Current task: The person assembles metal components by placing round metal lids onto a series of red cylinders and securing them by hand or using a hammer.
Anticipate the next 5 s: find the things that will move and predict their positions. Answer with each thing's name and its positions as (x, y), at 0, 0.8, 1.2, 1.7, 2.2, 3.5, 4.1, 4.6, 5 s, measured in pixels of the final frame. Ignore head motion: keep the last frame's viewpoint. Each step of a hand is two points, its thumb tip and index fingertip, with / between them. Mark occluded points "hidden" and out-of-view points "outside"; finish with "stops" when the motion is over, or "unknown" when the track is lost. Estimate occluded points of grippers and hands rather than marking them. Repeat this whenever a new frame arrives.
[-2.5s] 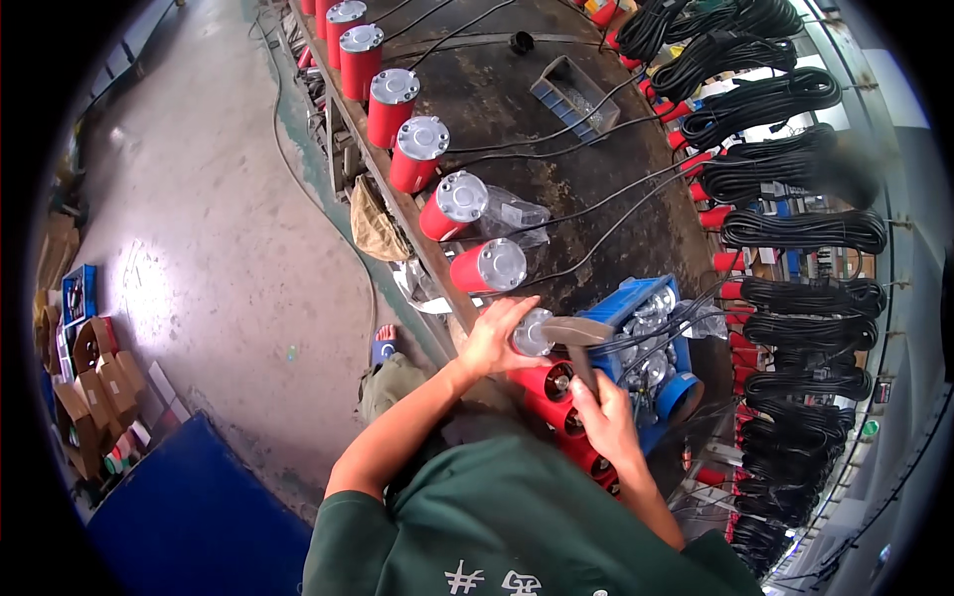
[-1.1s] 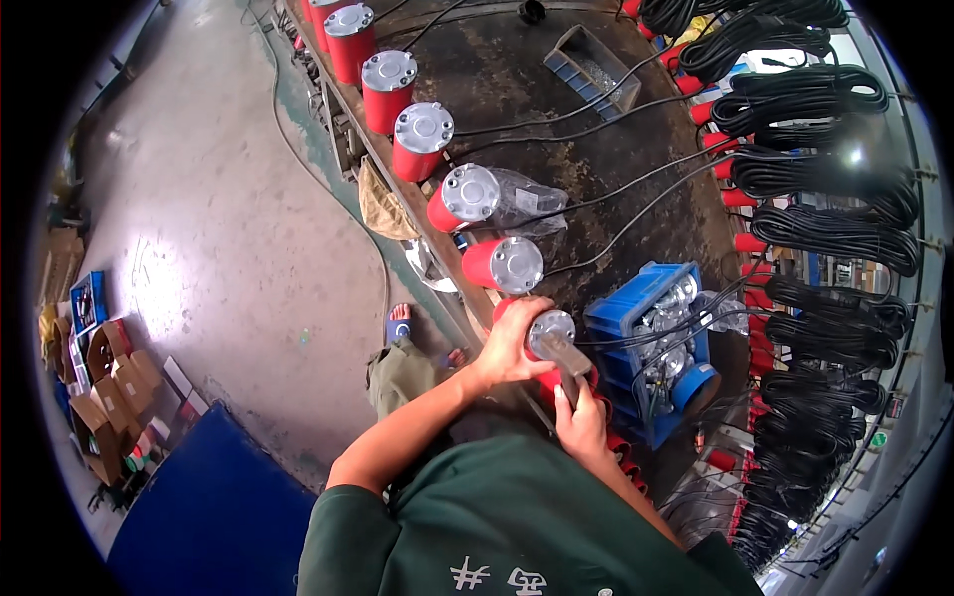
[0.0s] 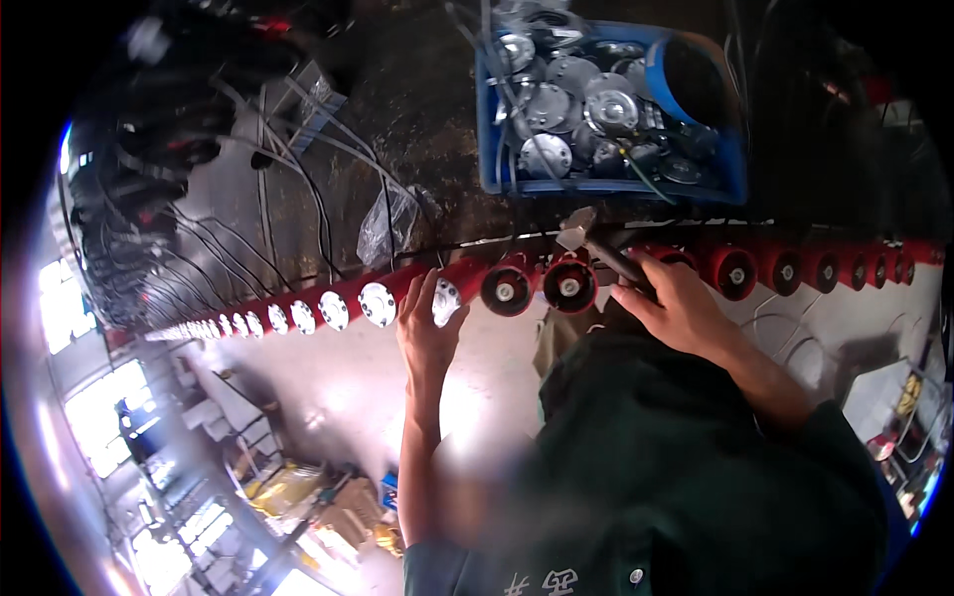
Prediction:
wooden-handled hammer: (601, 249) (616, 106) (624, 80) stops
round silver metal lid: hidden (521, 120) (525, 145) (569, 190) (648, 195) (528, 297) (473, 370) (474, 373) (484, 367)
left hand: (464, 308)/(435, 271) (547, 167)/(517, 145) (545, 154)/(504, 136) (568, 209)/(568, 162) (595, 221)/(608, 140) (520, 335)/(493, 253) (469, 379)/(456, 344) (473, 375)/(460, 343) (471, 369)/(469, 336)
right hand: (615, 290)/(633, 282) (648, 157)/(658, 126) (693, 96)/(693, 84) (708, 78)/(710, 72) (652, 164)/(645, 149) (669, 59)/(674, 54) (536, 281)/(512, 267) (527, 287)/(502, 278) (520, 296)/(491, 280)

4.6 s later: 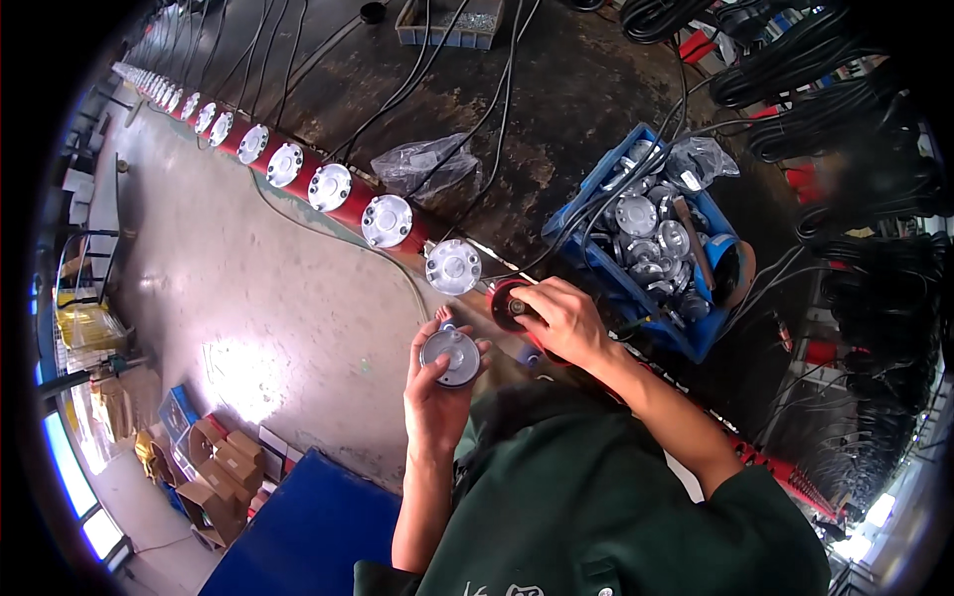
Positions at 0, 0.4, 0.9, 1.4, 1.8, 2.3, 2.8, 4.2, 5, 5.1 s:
round silver metal lid: (449, 358) (466, 358) (522, 349) (520, 307) (521, 307) (520, 308) (522, 306) (527, 313) (508, 307) (507, 305)
left hand: (440, 359)/(436, 320) (445, 352)/(453, 320) (505, 370)/(479, 339) (546, 336)/(484, 280) (545, 334)/(492, 284) (539, 330)/(496, 285) (537, 330)/(519, 295) (543, 329)/(500, 287) (508, 320)/(486, 286) (507, 319)/(484, 293)
right hand: (524, 317)/(519, 294) (522, 319)/(519, 289) (536, 352)/(541, 334) (536, 302)/(540, 295) (554, 305)/(544, 289) (554, 308)/(544, 292) (553, 308)/(545, 293) (513, 264)/(510, 259) (647, 312)/(678, 297) (652, 327)/(696, 296)

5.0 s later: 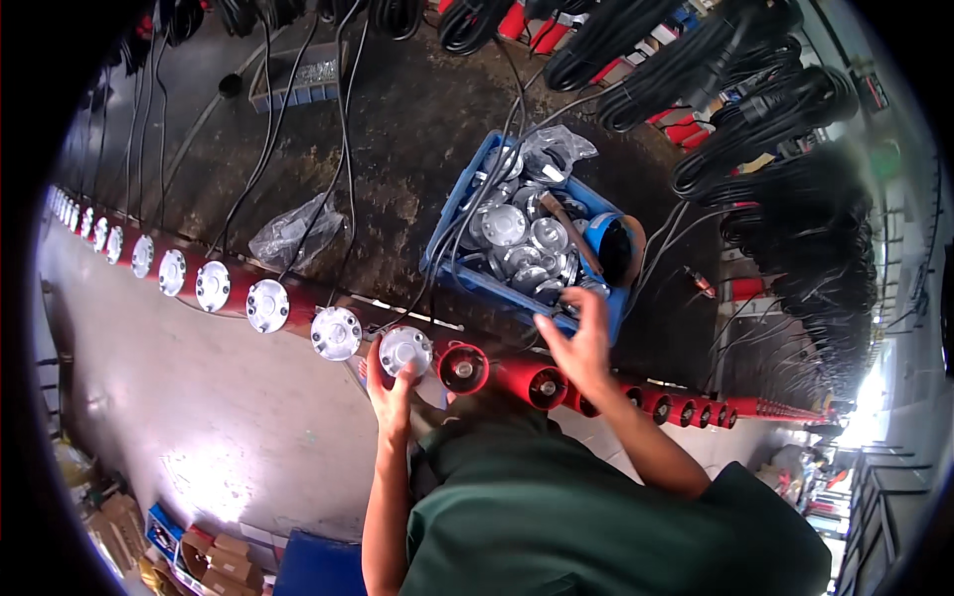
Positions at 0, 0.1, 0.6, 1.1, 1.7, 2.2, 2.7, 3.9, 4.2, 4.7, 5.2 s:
green-handled pliers: (555, 314) (555, 314) (614, 304) (473, 345) (450, 320) (476, 357) (438, 347) (435, 317) (428, 314) (458, 323) (443, 361)
left hand: (409, 365)/(383, 337) (408, 365)/(383, 344) (429, 373)/(370, 350) (458, 358)/(407, 319) (458, 359)/(414, 323) (459, 362)/(414, 325) (462, 360)/(418, 321) (464, 355)/(419, 315) stops
right hand: (540, 319)/(568, 294) (553, 329)/(590, 286) (644, 275)/(625, 272) (529, 348)/(492, 317) (495, 290)/(469, 285) (525, 379)/(513, 354) (497, 359)/(454, 326) (468, 299)/(435, 295) (439, 289)/(426, 284) (497, 314)/(468, 312) (460, 399)/(455, 390)

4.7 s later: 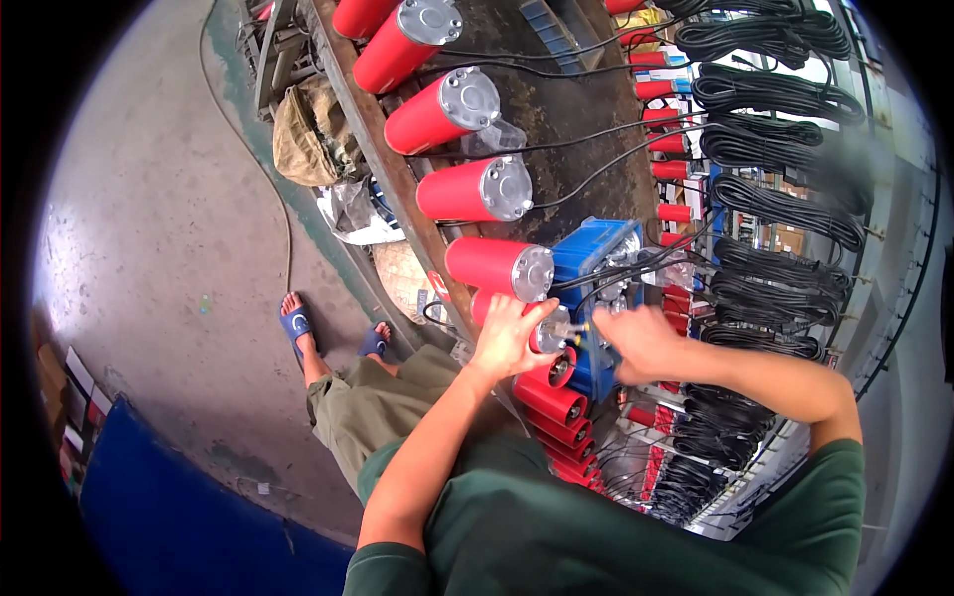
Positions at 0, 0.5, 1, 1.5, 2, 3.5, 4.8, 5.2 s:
green-handled pliers: (583, 331) (581, 355) (573, 367) (631, 372) (624, 389) (605, 370) stops
round silver metal lid: hidden hidden hidden hidden hidden (592, 314) (652, 404) (649, 397)
left hand: (554, 354)/(556, 302) (552, 355)/(555, 302) (547, 357)/(550, 305) (530, 339)/(516, 288) (484, 303)/(475, 276) (602, 308)/(589, 296) (665, 400)/(652, 380) (644, 416)/(656, 374)
right hand: (627, 346)/(608, 332) (596, 391)/(583, 382) (579, 406)/(582, 394) (628, 393)/(606, 388) (600, 410)/(604, 392) (619, 334)/(621, 334) (653, 389)/(656, 384) (636, 397)/(644, 388)

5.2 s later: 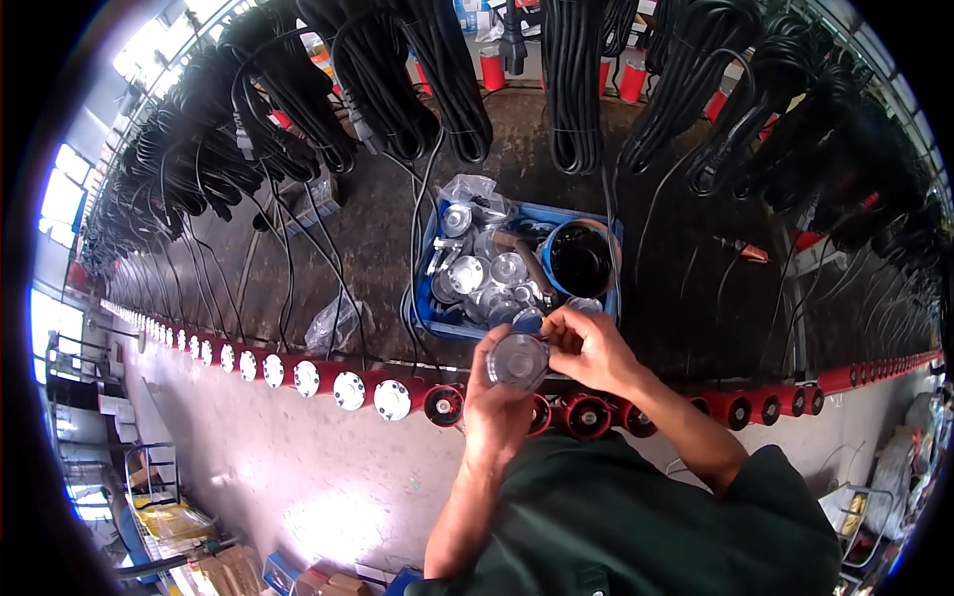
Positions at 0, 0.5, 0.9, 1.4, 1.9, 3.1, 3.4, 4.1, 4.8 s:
round silver metal lid: (517, 364) (447, 410) hidden hidden hidden hidden hidden (438, 461) (480, 462)
left hand: (523, 391)/(512, 326) (445, 421)/(427, 383) (478, 552)/(473, 551) (481, 537)/(479, 536) (490, 535)/(489, 534) (521, 552)/(516, 547) (424, 509)/(427, 504) (408, 449)/(428, 432) (465, 439)/(482, 432)
right hand: (548, 355)/(547, 337) (555, 277)/(557, 271) (578, 241)/(577, 234) (577, 240)/(576, 229) (583, 238)/(583, 232) (491, 345)/(493, 345) (459, 405)/(449, 396) (459, 410)/(440, 397) (496, 442)/(472, 447)

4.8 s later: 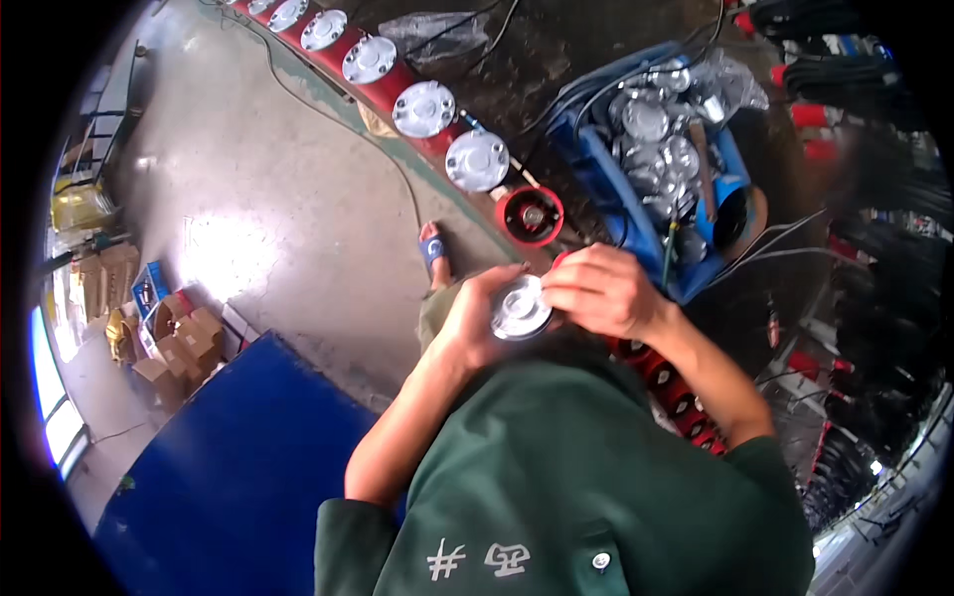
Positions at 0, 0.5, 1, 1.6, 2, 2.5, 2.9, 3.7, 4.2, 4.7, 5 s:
wooden-handled hammer: (704, 165) (704, 165) (704, 165) (704, 165) (704, 165) (704, 165) (701, 156) (587, 241) (578, 245) (580, 240) (583, 236)
round silver metal lid: (520, 308) (545, 220) (534, 220) (532, 221) (531, 222) (532, 221) (530, 218) (543, 220) stops
left hand: (511, 266)/(536, 273) (541, 269)/(493, 189) (543, 258)/(505, 185) (544, 253)/(518, 197) (540, 256)/(531, 212) (538, 257)/(533, 216) (538, 256)/(511, 186) (565, 240)/(529, 186) stops
right hand: (564, 304)/(546, 294) (568, 219)/(565, 202) (557, 216)/(555, 200) (570, 225)/(556, 201) (566, 225)/(555, 203) (603, 192)/(600, 177) (696, 185)/(707, 169) (586, 267)/(600, 261) stops

